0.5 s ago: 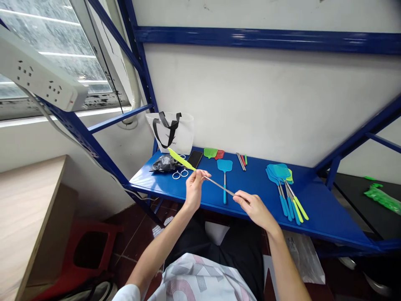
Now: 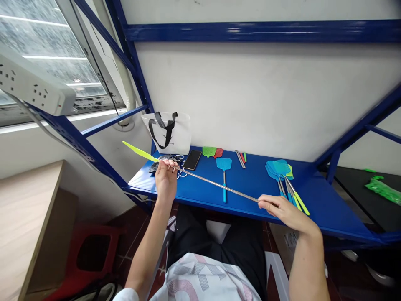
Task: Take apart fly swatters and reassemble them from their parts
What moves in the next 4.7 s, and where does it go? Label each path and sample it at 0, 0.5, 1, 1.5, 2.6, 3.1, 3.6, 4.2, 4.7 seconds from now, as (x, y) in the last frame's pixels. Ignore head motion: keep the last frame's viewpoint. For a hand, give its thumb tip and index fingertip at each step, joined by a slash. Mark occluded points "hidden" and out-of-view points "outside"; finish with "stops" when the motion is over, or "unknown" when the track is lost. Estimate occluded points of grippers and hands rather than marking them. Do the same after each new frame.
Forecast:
yellow-green telescopic fly swatter: (206, 180) (212, 181) (211, 187) (216, 187) (210, 180) (216, 185) (213, 179) stops
left hand: (161, 159)/(168, 165) (186, 168)/(192, 174) (207, 182)/(213, 190) (216, 186)/(222, 194) (206, 172)/(212, 175) (217, 178)/(222, 180) (217, 181)/(220, 180) (213, 184)/(217, 184) (213, 186)/(216, 183)
right hand: (257, 201)/(263, 211) (250, 199)/(252, 208) (225, 198)/(228, 209) (220, 196)/(221, 203) (224, 193)/(221, 189) (223, 196)/(220, 194) (230, 188)/(228, 185) (231, 191)/(227, 184) (226, 190)/(224, 187)

